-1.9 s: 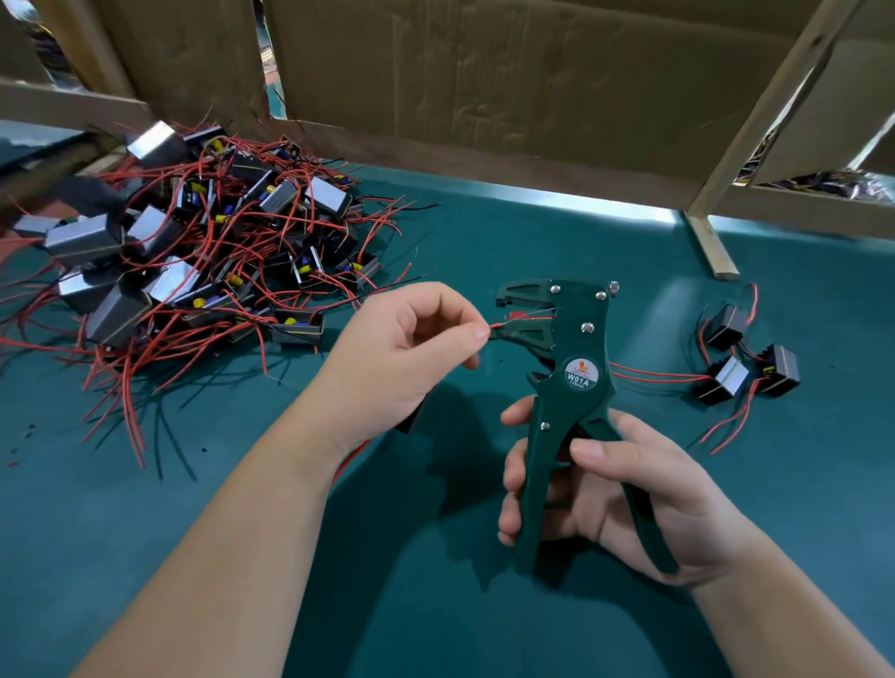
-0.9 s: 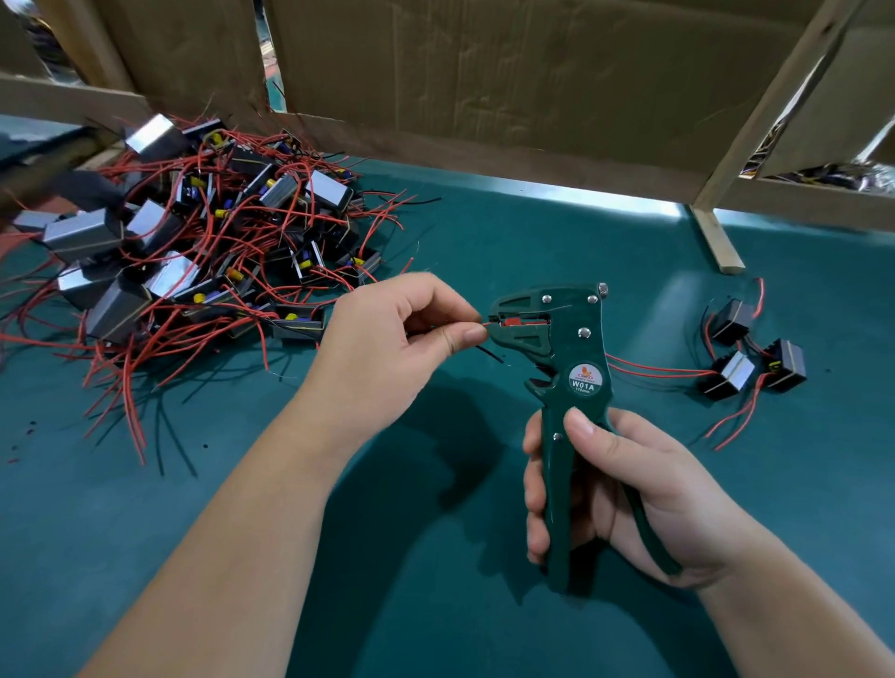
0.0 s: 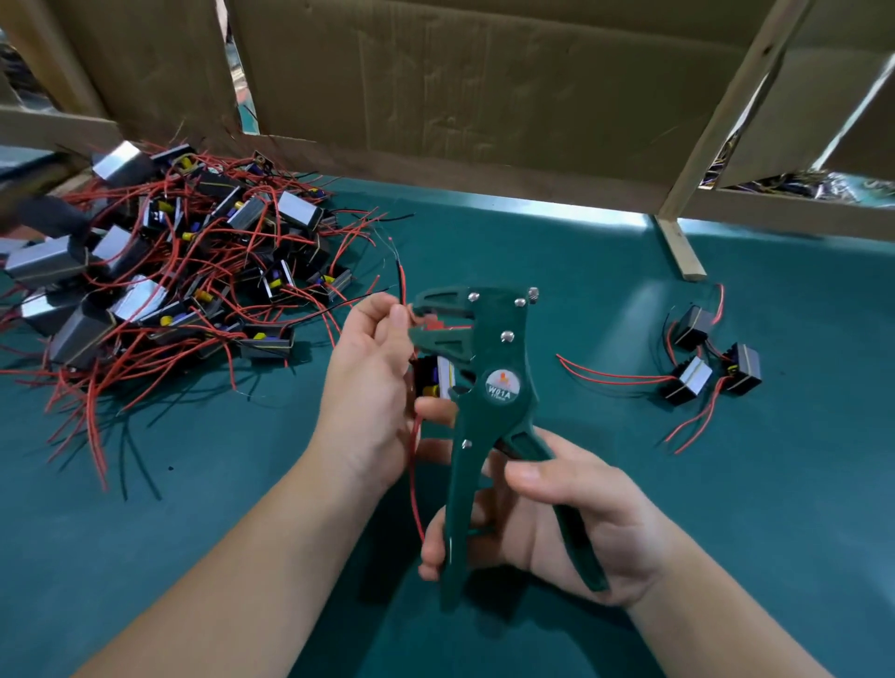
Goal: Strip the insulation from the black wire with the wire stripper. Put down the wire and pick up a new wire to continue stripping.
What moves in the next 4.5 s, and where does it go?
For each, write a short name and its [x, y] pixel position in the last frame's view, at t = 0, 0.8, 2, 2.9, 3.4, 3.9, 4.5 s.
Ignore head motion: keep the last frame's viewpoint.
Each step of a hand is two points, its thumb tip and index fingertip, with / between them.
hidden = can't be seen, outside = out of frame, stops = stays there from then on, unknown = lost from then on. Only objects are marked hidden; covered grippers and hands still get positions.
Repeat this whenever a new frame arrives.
green wire stripper: [494, 405] [648, 339] [548, 375] [526, 393] [526, 400] [527, 399] [509, 401]
black module with red and black wires: [434, 375] hidden [652, 322] stops
black module with red and black wires: [267, 343] hidden [391, 402] hidden hidden hidden hidden
left hand: [404, 315]/[404, 300] [288, 352]/[287, 297] [416, 315]/[433, 309] [435, 322]/[448, 321] [437, 321]/[445, 317] [429, 324]/[442, 316] [415, 299]/[402, 331]
right hand: [483, 480]/[405, 411] [583, 379]/[598, 376] [525, 427]/[485, 380] [506, 453]/[458, 412] [505, 455]/[468, 434] [495, 418]/[479, 441] [511, 435]/[446, 427]

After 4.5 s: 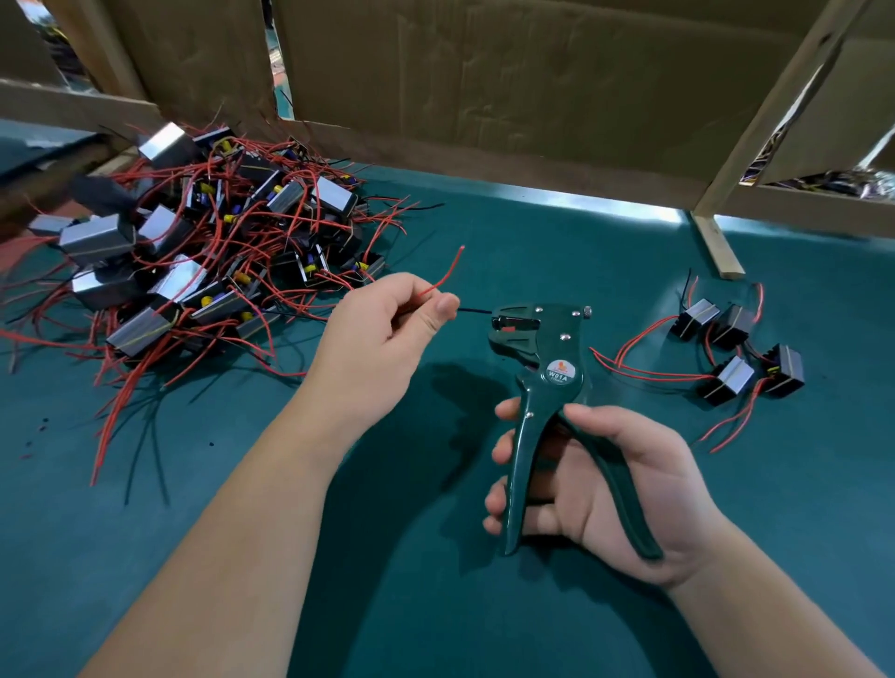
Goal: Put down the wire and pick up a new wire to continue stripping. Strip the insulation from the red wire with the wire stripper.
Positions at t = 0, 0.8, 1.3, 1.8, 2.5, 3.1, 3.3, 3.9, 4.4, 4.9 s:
green wire stripper: [555, 391] [573, 397] [552, 391] [645, 338] [743, 327] [760, 323] [639, 335] [605, 360] [590, 376] [580, 391]
black module with red and black wires: hidden hidden [458, 363] [553, 346] [617, 355] [671, 363] [689, 366] stops
black module with red and black wires: hidden hidden hidden hidden hidden [478, 394] [471, 402] [473, 393] [443, 381] hidden
left hand: [458, 286]/[442, 319] [479, 301]/[477, 317] [388, 249]/[425, 289] [482, 381]/[500, 316] [414, 272]/[400, 240] [476, 334]/[431, 399] [434, 276]/[388, 332] [481, 298]/[498, 320] [490, 305]/[509, 318] [484, 311]/[495, 321]
right hand: [561, 425]/[486, 416] [557, 420]/[505, 436] [560, 427]/[463, 393] [598, 393]/[555, 318] [655, 360]/[683, 337] [666, 359]/[667, 315] [597, 372]/[585, 345] [585, 401]/[534, 376] [598, 418]/[517, 395] [565, 446]/[516, 430]

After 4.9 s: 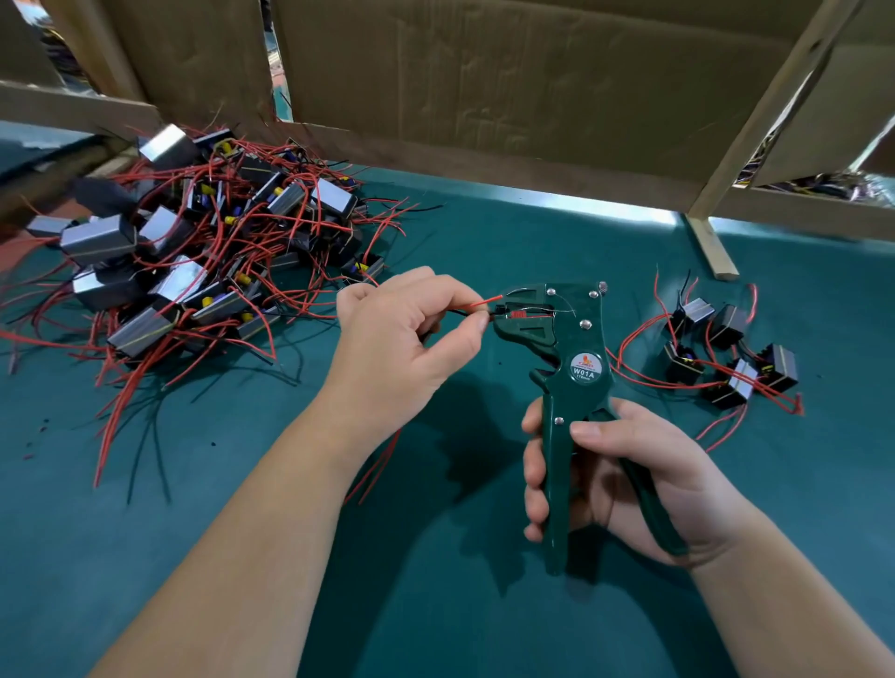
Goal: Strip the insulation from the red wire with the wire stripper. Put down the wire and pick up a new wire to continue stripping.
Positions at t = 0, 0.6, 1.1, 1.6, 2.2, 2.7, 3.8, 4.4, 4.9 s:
green wire stripper: [579, 389] [579, 378] [567, 387] [565, 390] [595, 370] [555, 379] [645, 349] [628, 356] [634, 357]
black module with red and black wires: hidden hidden hidden hidden hidden [500, 351] [828, 361] stops
black module with red and black wires: [368, 270] [368, 270] [368, 270] [368, 270] [368, 270] [368, 270] [507, 392] [505, 417] [487, 389]
left hand: [484, 310]/[495, 320] [461, 301]/[492, 293] [472, 319]/[475, 332] [475, 322]/[486, 335] [460, 337]/[475, 338] [486, 324]/[495, 310] [513, 406]/[485, 463] [466, 446]/[545, 435] [528, 441]/[553, 430]
right hand: [565, 442]/[517, 428] [579, 367]/[532, 414] [576, 425]/[506, 426] [573, 436]/[512, 433] [574, 387]/[538, 394] [537, 443]/[480, 395] [629, 376]/[568, 350] [613, 381]/[557, 351] [631, 374]/[563, 358]

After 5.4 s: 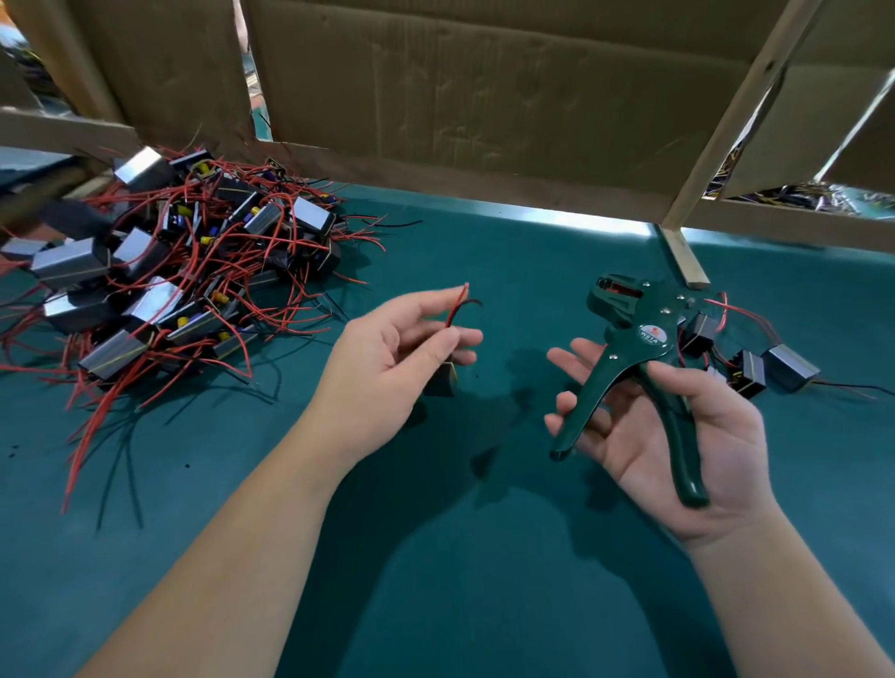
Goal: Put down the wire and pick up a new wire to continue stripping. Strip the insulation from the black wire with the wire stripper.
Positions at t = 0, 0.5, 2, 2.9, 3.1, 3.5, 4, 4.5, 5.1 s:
green wire stripper: [642, 352] [602, 363] [542, 396] [561, 399] [559, 401] [557, 399] [565, 392] [526, 405] [552, 404]
left hand: [453, 333]/[468, 301] [495, 378]/[489, 377] [461, 315]/[462, 320] [469, 320]/[481, 325] [468, 323]/[481, 325] [463, 343]/[468, 338] [445, 353]/[454, 351] [455, 319]/[450, 326] [461, 321]/[465, 317]
right hand: [648, 367]/[559, 354] [598, 414]/[515, 364] [527, 451]/[473, 426] [551, 450]/[495, 435] [547, 454]/[495, 439] [529, 407]/[510, 443] [566, 400]/[507, 412] [529, 455]/[462, 439] [522, 450]/[482, 434]

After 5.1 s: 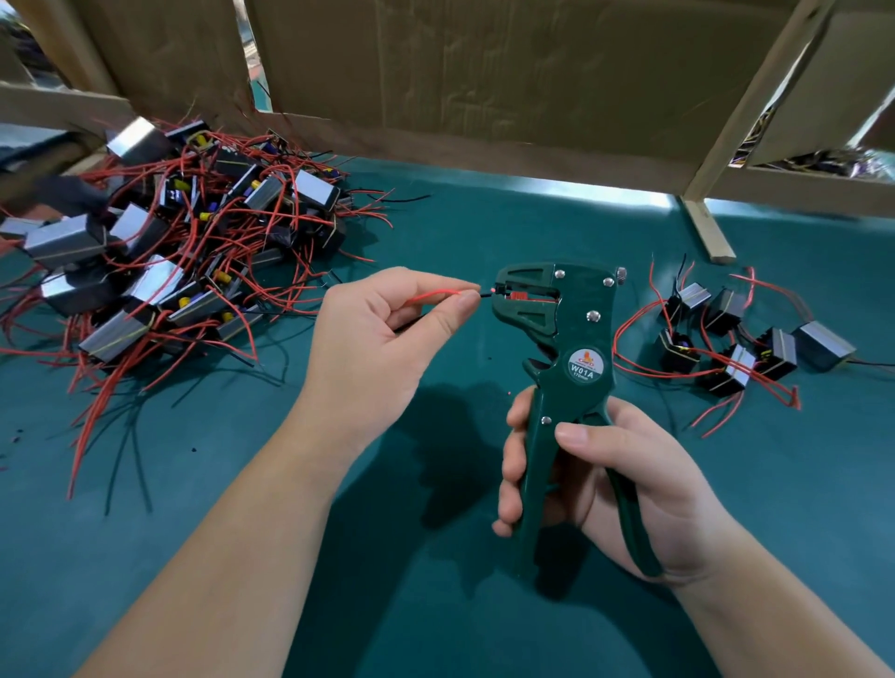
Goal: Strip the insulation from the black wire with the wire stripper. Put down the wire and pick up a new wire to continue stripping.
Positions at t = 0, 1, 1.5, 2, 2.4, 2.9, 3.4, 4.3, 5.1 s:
green wire stripper: [575, 386] [580, 386] [584, 386] [580, 387] [599, 371] [552, 381] [731, 312] [671, 327] [643, 328]
black module with red and black wires: hidden hidden hidden hidden [430, 372] [471, 378] hidden hidden [704, 307]
left hand: [475, 298]/[479, 293] [469, 289]/[474, 292] [473, 293]/[478, 295] [472, 296]/[478, 296] [454, 285]/[482, 285] [412, 263]/[429, 295] [423, 278]/[459, 285] [357, 313]/[329, 274] [431, 308]/[417, 342]
right hand: [544, 436]/[499, 418] [565, 444]/[505, 421] [571, 443]/[513, 423] [569, 451]/[511, 424] [550, 407]/[551, 424] [574, 419]/[456, 390] [660, 336]/[676, 323] [626, 333]/[637, 331] [611, 358]/[623, 356]

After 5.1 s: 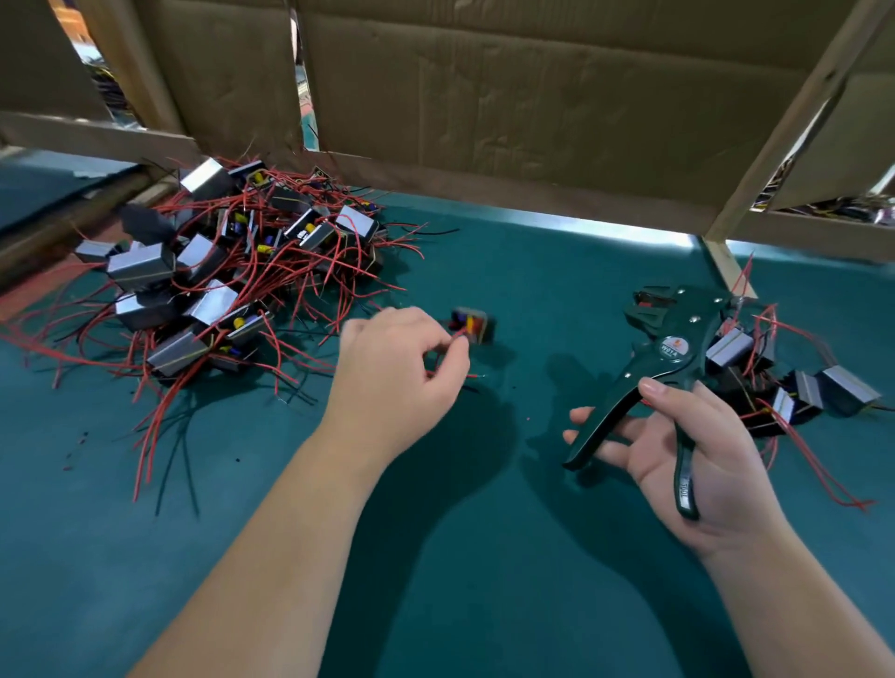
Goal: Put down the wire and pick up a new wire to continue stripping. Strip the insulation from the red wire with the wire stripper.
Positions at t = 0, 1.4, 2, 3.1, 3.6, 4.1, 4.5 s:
green wire stripper: [664, 365] [615, 376] [600, 392] [602, 412] stops
black module with red and black wires: [471, 326] [498, 425] [491, 427] [468, 399] [469, 397] [465, 396] hidden
left hand: [463, 337]/[447, 368] [509, 335]/[498, 299] [512, 335]/[506, 325] [507, 327]/[516, 320] [508, 323]/[514, 315] [492, 314]/[505, 309] [507, 327]/[519, 320]
right hand: [633, 393]/[645, 391] [607, 402]/[562, 371] [603, 428]/[541, 364] [594, 452]/[531, 387] [595, 438]/[526, 388] [598, 450]/[518, 416] [599, 453]/[521, 418]

